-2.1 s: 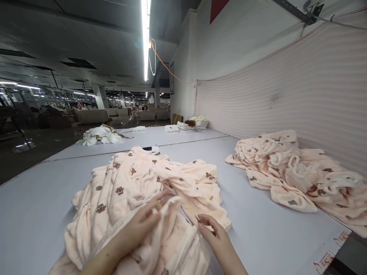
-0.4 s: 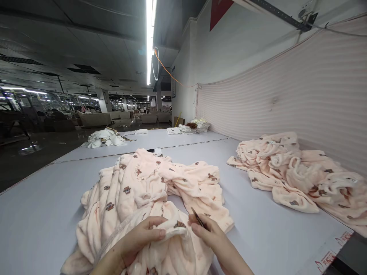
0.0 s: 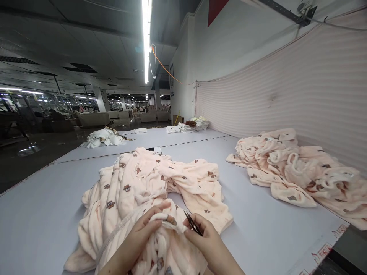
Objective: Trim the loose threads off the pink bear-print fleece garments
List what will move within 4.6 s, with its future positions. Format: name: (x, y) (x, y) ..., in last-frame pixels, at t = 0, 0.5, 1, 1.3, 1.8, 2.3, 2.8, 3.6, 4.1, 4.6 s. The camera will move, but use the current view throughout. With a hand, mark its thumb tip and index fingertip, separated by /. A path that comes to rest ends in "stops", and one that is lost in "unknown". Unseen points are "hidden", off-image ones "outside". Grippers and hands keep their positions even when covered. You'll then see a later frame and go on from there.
black thread snips: (193, 224) (181, 228) (191, 245) (193, 256) (185, 255) (188, 255) (200, 233) (206, 241) (191, 254) (189, 248)
pink bear-print fleece garment: (161, 243) (152, 240) (154, 238) (152, 240) (153, 242) (153, 242) (155, 254) (156, 255) (150, 244) (149, 246)
left hand: (163, 217)/(169, 219) (162, 215)/(167, 219) (163, 247)/(167, 250) (157, 254)/(155, 269) (153, 257)/(151, 270) (150, 254)/(151, 268) (136, 214)/(137, 218) (131, 236)/(142, 233) (178, 240)/(176, 237) (167, 240)/(167, 235)
right hand: (186, 231)/(185, 228) (181, 230)/(176, 225) (194, 245)/(188, 243) (184, 264)/(179, 252) (183, 257)/(177, 250) (184, 254)/(177, 251) (196, 232)/(192, 241) (201, 245)/(196, 243) (182, 252)/(185, 253) (182, 253)/(181, 246)

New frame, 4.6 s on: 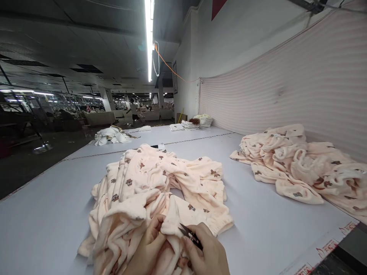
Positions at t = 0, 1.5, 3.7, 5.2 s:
black thread snips: (192, 237) (191, 231) (215, 230) (196, 220)
left hand: (170, 229)/(171, 224) (164, 217)/(173, 214) (180, 225)/(183, 221) unknown
right hand: (184, 241)/(184, 235) (184, 229)/(181, 229) (211, 233)/(209, 234) (195, 223)/(193, 224)

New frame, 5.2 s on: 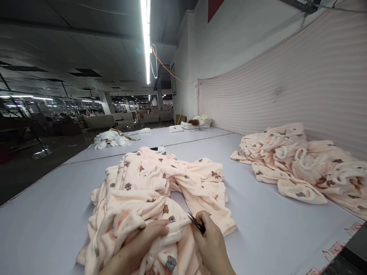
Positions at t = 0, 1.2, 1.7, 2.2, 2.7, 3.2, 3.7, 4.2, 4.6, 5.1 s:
black thread snips: (197, 224) (210, 225) (193, 216) (189, 226) (186, 212) (185, 226) (181, 228) (176, 236) (203, 228) (191, 246)
pink bear-print fleece garment: (154, 237) (147, 235) (141, 230) (143, 229) (143, 226) (139, 229) (136, 233) (135, 234) (136, 243) (131, 262)
right hand: (196, 226)/(194, 228) (204, 224)/(202, 218) (186, 216)/(186, 220) (185, 225)/(181, 220) (186, 214)/(185, 216) (179, 226)/(177, 218) (177, 230)/(174, 226) (177, 236)/(172, 226) (195, 225)/(201, 232) (184, 249)/(185, 248)

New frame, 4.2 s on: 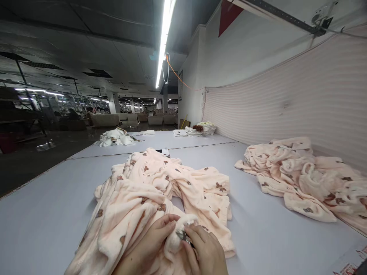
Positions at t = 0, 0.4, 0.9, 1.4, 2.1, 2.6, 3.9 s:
black thread snips: (187, 238) (212, 233) (201, 251) (203, 270) outside outside outside
pink bear-print fleece garment: (148, 233) (148, 242) (144, 260) (157, 265) outside outside outside
pile of pink bear-print fleece garments: (165, 174) (165, 174) (165, 174) (165, 174) (160, 180) stops
left hand: (179, 224)/(182, 222) (170, 216)/(172, 207) (147, 199)/(149, 201) (154, 263)/(164, 248) (164, 224)/(171, 215) outside outside
right hand: (188, 239)/(183, 229) (204, 230)/(210, 238) (195, 253)/(195, 252) (204, 270)/outside outside outside outside

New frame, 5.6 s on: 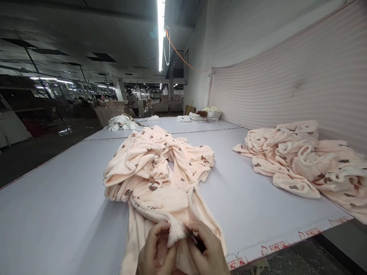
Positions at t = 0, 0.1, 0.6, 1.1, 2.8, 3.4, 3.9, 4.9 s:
black thread snips: (195, 238) (201, 225) (188, 226) (191, 225) (196, 224) (196, 225) (203, 204) (200, 206)
right hand: (190, 241)/(187, 231) (197, 226)/(191, 223) (190, 230)/(184, 219) (189, 225)/(184, 220) (193, 224)/(188, 223) (186, 233)/(187, 221) (196, 201)/(194, 204) (201, 209)/(195, 199)

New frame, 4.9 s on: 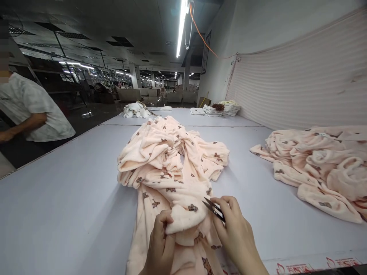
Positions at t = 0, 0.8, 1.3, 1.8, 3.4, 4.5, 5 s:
black thread snips: (214, 209) (201, 206) (201, 222) (174, 248) hidden (190, 200) (172, 236)
pink bear-print fleece garment: (181, 218) (177, 211) (176, 213) hidden (171, 222) (174, 220) (168, 210)
left hand: (171, 226)/(172, 221) (178, 207)/(189, 208) (175, 206)/(189, 208) unknown
right hand: (216, 213)/(209, 201) (201, 208)/(197, 207) (195, 219)/(190, 208) (178, 269)/(171, 244) unknown

